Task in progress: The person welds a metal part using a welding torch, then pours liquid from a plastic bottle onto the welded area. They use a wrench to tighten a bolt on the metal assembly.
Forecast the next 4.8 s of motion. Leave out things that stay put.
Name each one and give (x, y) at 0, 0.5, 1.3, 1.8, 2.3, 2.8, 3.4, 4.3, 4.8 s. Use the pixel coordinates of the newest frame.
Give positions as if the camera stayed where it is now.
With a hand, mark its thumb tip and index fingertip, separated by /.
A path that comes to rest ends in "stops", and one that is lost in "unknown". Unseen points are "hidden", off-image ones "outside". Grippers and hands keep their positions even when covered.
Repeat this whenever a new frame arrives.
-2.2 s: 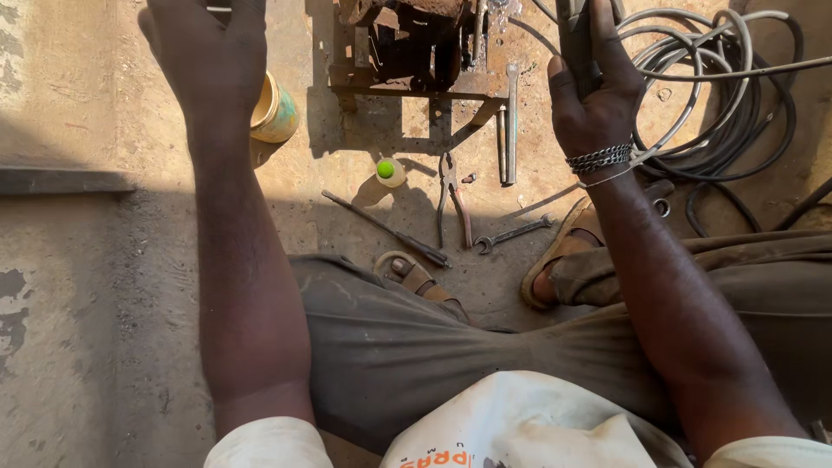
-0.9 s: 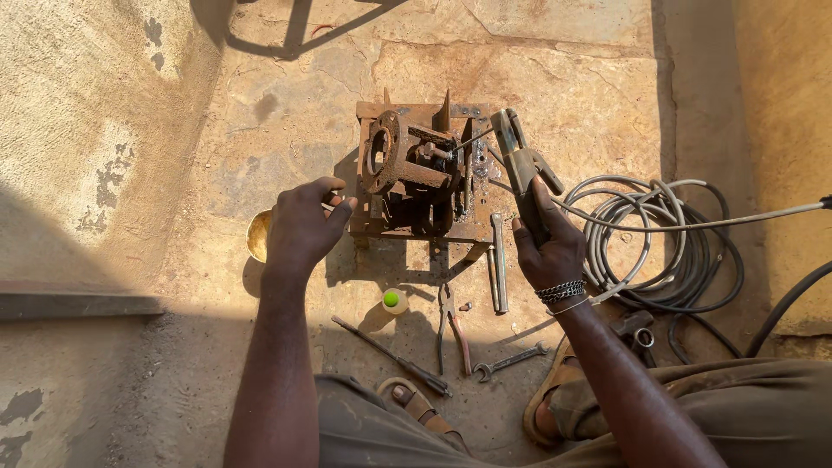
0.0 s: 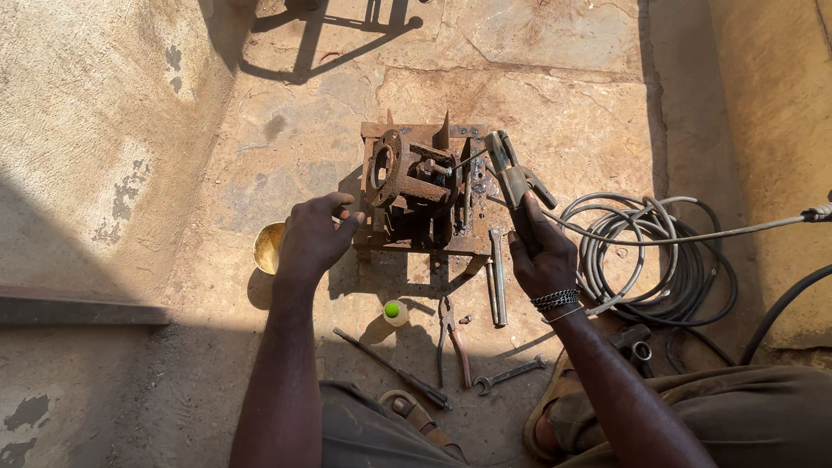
welding electrode holder with rod: (516, 189) (514, 193) (513, 193) (518, 193) (516, 194) (524, 194) (577, 179) (522, 198) (518, 199)
left hand: (360, 217)/(348, 201) (361, 223)/(350, 207) (366, 213)/(358, 182) (366, 214)/(361, 184) (369, 213)/(361, 180) (372, 215)/(364, 184) (353, 204)/(347, 175) (359, 213)/(356, 180) (358, 215)/(353, 185)
right hand: (513, 234)/(530, 192) (512, 237)/(529, 196) (513, 242)/(528, 200) (519, 243)/(533, 204) (516, 244)/(533, 202) (521, 245)/(547, 198) (555, 227)/(590, 190) (514, 247)/(540, 205) (513, 247)/(538, 207)

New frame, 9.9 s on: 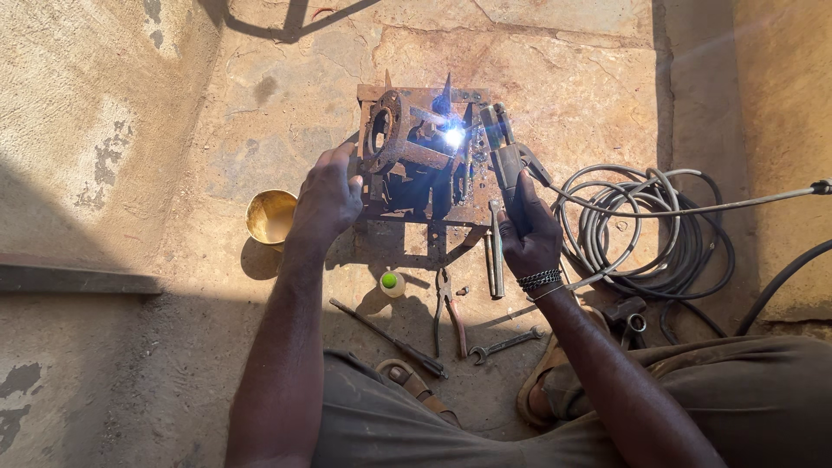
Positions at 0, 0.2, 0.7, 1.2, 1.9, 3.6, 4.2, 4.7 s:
welding electrode holder with rod: (507, 161) (504, 163) (504, 163) (502, 164) (551, 154) (637, 206) (619, 171) (562, 163)
left hand: (359, 181)/(347, 145) (357, 181)/(345, 145) (355, 180)/(344, 143) (356, 182)/(344, 144) (362, 172)/(348, 146) (393, 98)/(378, 93) (378, 106)/(384, 111) unknown
right hand: (502, 213)/(525, 169) (503, 214)/(523, 170) (500, 214)/(523, 172) (500, 215)/(521, 172) (531, 204)/(569, 162) (641, 259)/(648, 234) (616, 216)/(628, 181) (580, 241)/(594, 203)

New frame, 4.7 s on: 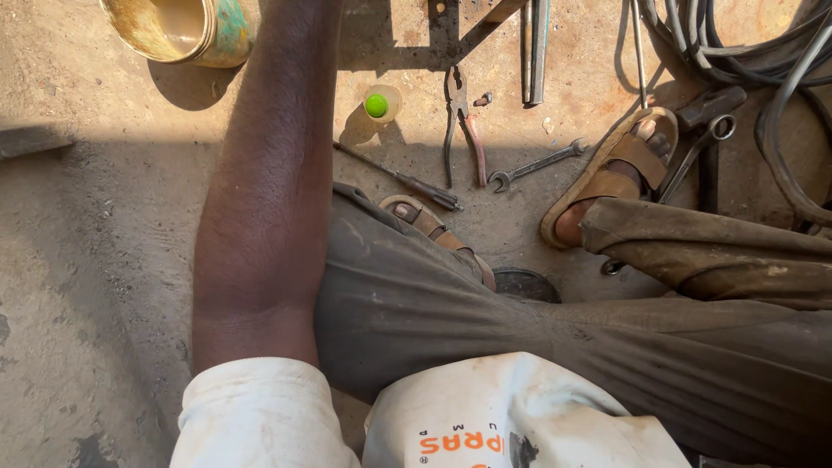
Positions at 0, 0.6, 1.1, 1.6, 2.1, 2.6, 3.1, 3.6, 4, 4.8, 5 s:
right hand: (754, 116)/(824, 15) (591, 4)/outside outside outside outside outside outside (501, 31)/outside outside outside (532, 2)/outside

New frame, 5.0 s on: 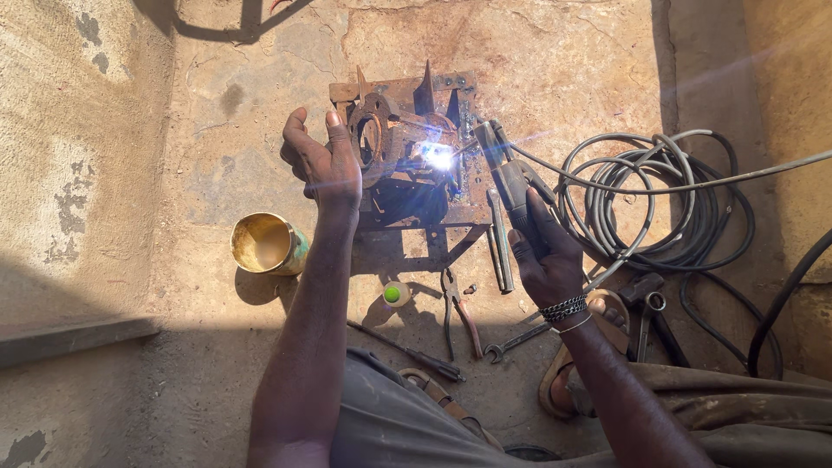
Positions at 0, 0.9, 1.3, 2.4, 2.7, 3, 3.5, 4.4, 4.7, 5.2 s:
welding electrode holder with rod: (510, 181) (508, 183) (508, 184) (504, 187) (504, 187) (552, 165) (618, 161) (694, 114) (655, 108) (613, 110)
rusty flanged metal housing: (403, 146) (403, 146) (403, 146) (403, 146) (403, 146) (405, 144) (406, 143) (411, 147) (415, 133) (418, 133)
left hand: (333, 117)/(300, 113) (336, 117)/(304, 114) (337, 117)/(303, 112) (336, 119)/(304, 112) (338, 119)/(305, 113) (346, 120)/(320, 109) (386, 127)/(352, 110) (394, 166)/(370, 142) (391, 148)/(370, 145) unknown
right hand: (513, 234)/(533, 190) (513, 235)/(532, 193) (512, 236)/(531, 193) (510, 238)/(527, 195) (510, 241)/(526, 199) (548, 222)/(572, 178) (600, 212)/(623, 172) (688, 193)/(709, 105) (675, 168)/(672, 101) (636, 160)/(631, 102)

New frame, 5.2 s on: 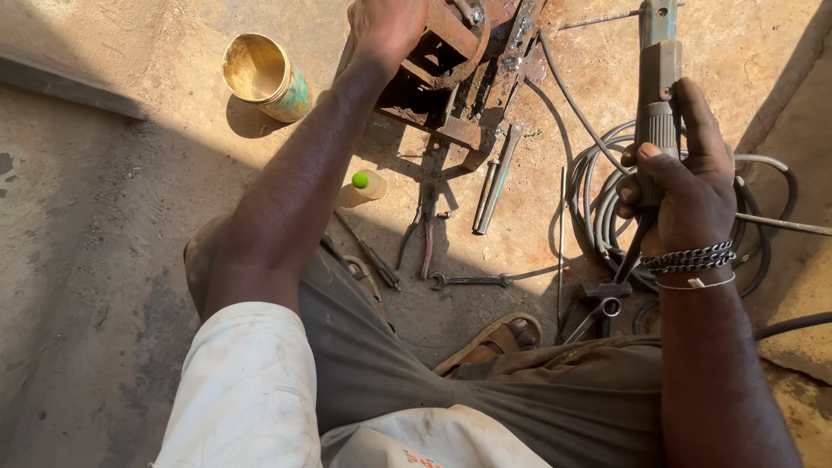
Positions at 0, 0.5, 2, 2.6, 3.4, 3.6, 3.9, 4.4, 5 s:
welding electrode holder with rod: (659, 85) (616, 66) (631, 47) (620, 46) (598, 42) (613, 44) (614, 45) (626, 50) (607, 51)
rusty flanged metal housing: (441, 21) (445, 21) outside (430, 12) outside (431, 0) (437, 8) (446, 8) (437, 1)
right hand: (648, 153)/(686, 85) (598, 131)/(650, 77) (596, 118)/(659, 55) (586, 118)/(646, 55) (572, 111)/(627, 49) (584, 109)/(642, 46) (587, 113)/(643, 52) (596, 120)/(653, 59) (582, 119)/(638, 53)

